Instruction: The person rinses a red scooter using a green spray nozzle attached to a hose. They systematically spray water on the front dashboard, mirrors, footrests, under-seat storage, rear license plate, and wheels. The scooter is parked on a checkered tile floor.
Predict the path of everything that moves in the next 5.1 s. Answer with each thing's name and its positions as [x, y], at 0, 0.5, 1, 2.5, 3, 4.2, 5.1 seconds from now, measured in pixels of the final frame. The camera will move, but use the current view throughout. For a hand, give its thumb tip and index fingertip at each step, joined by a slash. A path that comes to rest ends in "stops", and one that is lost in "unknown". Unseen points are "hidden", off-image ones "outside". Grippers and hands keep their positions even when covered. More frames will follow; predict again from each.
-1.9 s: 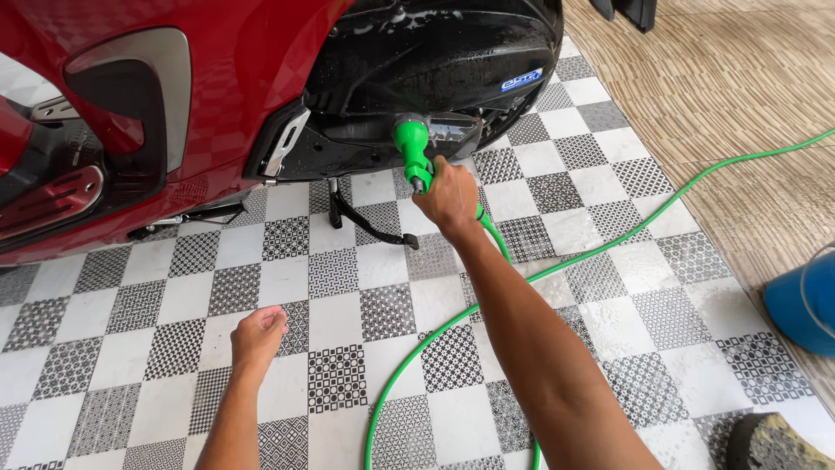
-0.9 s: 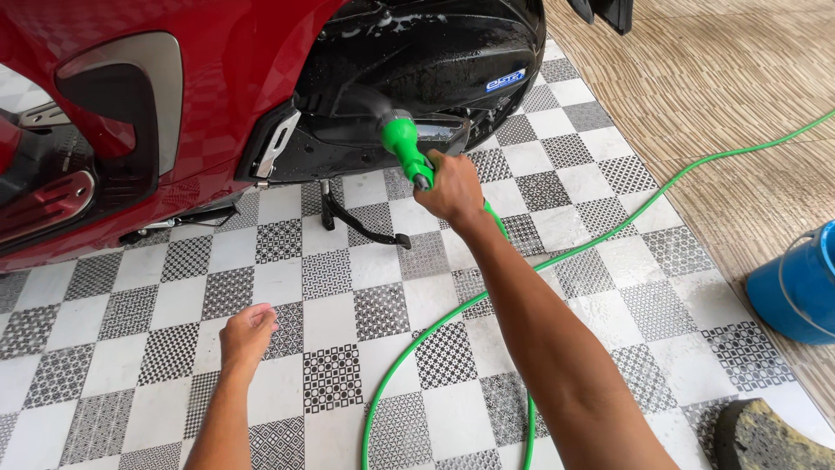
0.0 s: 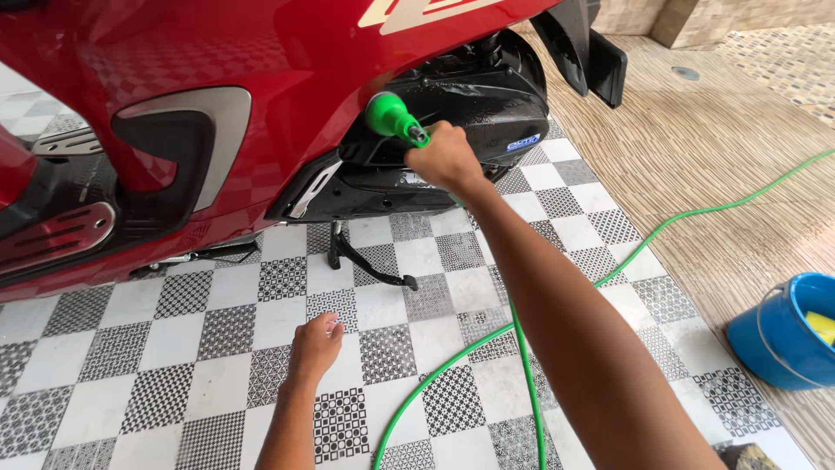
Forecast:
green spray nozzle with hose: [394, 119] [510, 95] [577, 116] [548, 232] [458, 296] [461, 319] [533, 220]
left hand: [340, 326]/[337, 318] [330, 328]/[328, 322] [316, 335]/[315, 329] [320, 342]/[314, 338] [412, 276]/[419, 278] [418, 317]/[412, 319] [507, 444]/[483, 431]
right hand: [419, 154]/[419, 153] [513, 140]/[525, 142] [572, 161]/[579, 160] [563, 266]/[569, 264] [479, 331]/[482, 314] [493, 347]/[487, 323] [551, 227]/[558, 223]

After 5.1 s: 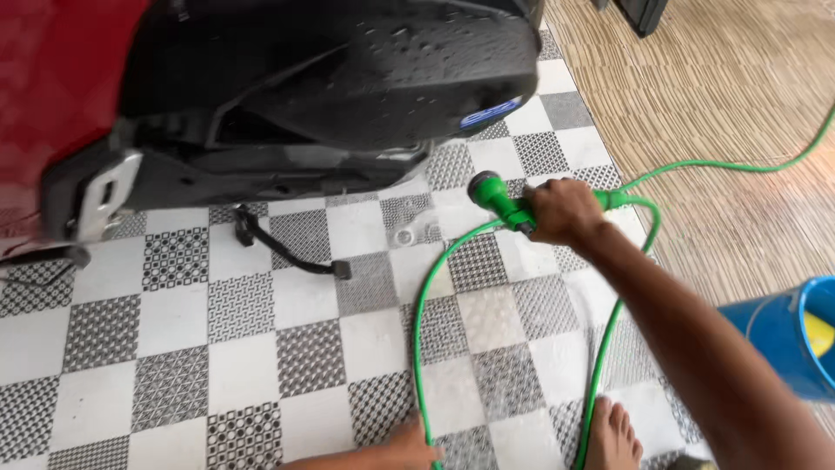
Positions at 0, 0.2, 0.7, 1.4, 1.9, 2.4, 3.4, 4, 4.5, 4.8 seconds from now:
green spray nozzle with hose: [500, 201] [474, 208] [489, 168] [536, 133] [611, 97] [590, 81] [541, 128] [573, 132] [592, 120] [596, 124]
black scooter rear wheel: hidden hidden [438, 54] [435, 51] [449, 41] [434, 46] [427, 58] [441, 40] [405, 52] [398, 58]
left hand: [447, 448]/[426, 423] [447, 386]/[437, 376] [465, 303]/[443, 274] [500, 125]/[477, 98] outside/[450, 4] outside/[443, 9] [482, 103]/[466, 50] outside [422, 14]/[408, 24] [430, 29]/[414, 34]
right hand: [522, 216]/[532, 207] [496, 225]/[503, 218] [513, 192]/[508, 181] [549, 172]/[550, 162] [614, 136]/[625, 141] [588, 121]/[603, 130] [553, 164]/[556, 164] [578, 167]/[586, 168] [594, 157]/[606, 162] [596, 161]/[609, 165]

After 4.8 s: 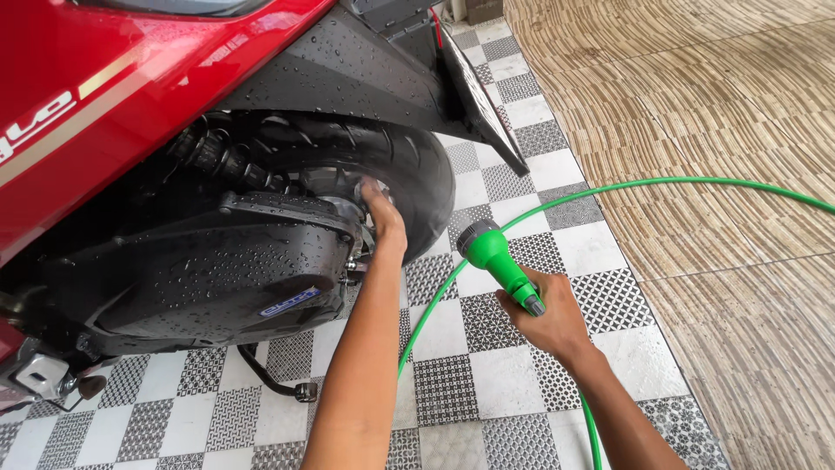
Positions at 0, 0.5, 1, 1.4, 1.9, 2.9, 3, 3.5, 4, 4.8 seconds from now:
green spray nozzle with hose: [500, 262] [492, 267] [482, 267] [487, 266] [501, 321] [533, 315] [529, 313] [526, 310] [524, 311] [499, 302]
left hand: [362, 177]/[365, 176] [407, 209]/[389, 186] [425, 228]/[381, 195] [414, 224]/[371, 182] [403, 208]/[367, 176] [419, 233]/[389, 186] [420, 239]/[392, 190] [412, 233]/[378, 195] [420, 215]/[376, 175] [412, 227]/[381, 180]
right hand: [505, 304]/[519, 308] [501, 305]/[514, 310] [494, 310]/[503, 311] [495, 307]/[508, 310] [534, 376]/[533, 357] [535, 347]/[554, 357] [533, 345]/[555, 355] [531, 343]/[548, 351] [529, 347]/[541, 350] [498, 332]/[524, 345]

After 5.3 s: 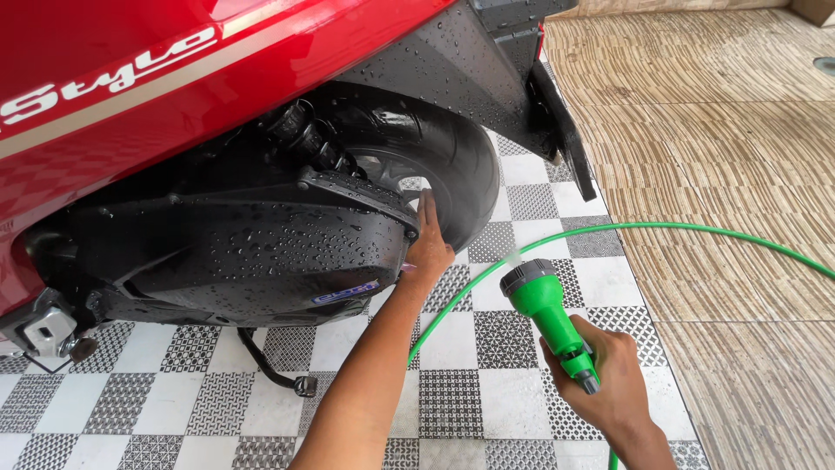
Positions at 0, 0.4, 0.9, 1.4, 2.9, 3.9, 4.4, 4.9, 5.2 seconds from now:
green spray nozzle with hose: [549, 319] [557, 316] [561, 318] [563, 321] [547, 325] [566, 307] [571, 309] [579, 283] [591, 254]
black scooter rear wheel: [398, 179] [394, 177] [396, 182] [395, 183] [388, 192] [397, 183] [393, 188] [392, 195] [392, 198]
left hand: [446, 242]/[428, 193] [437, 253]/[425, 205] [429, 262]/[412, 226] [437, 221]/[419, 194] [415, 254]/[414, 235] [439, 232]/[423, 187] [425, 255]/[422, 206] [429, 274]/[408, 220] [431, 262]/[416, 217]
right hand: [543, 345]/[571, 365] [550, 343]/[579, 365] [555, 344]/[582, 366] [562, 352]/[582, 370] [550, 358]/[575, 370] [565, 339]/[582, 359] [562, 342]/[593, 368] [569, 321]/[581, 332] [569, 289]/[572, 293]

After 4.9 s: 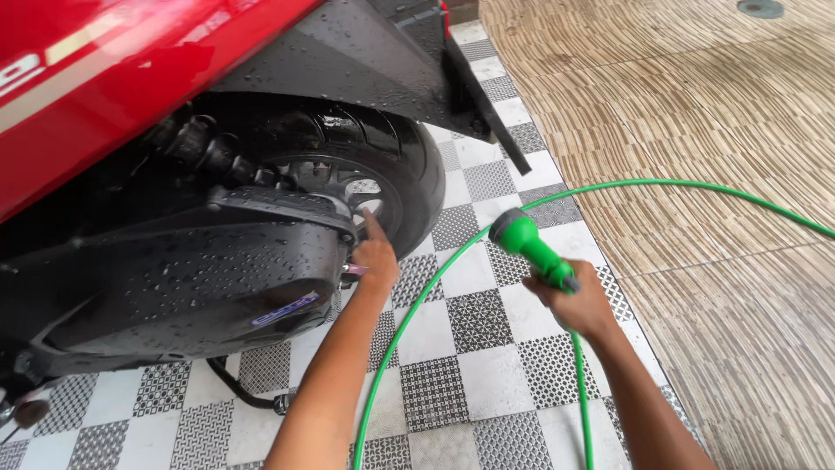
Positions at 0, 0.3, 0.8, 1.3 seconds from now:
green spray nozzle with hose: [532, 248] [540, 218] [519, 238] [482, 248]
left hand: [394, 263]/[363, 212] [391, 251]/[369, 207] [392, 227]/[366, 179] [383, 229]/[372, 184]
right hand: [527, 287]/[540, 295] [525, 255]/[528, 259] [500, 276]/[503, 281] [485, 295]/[496, 303]

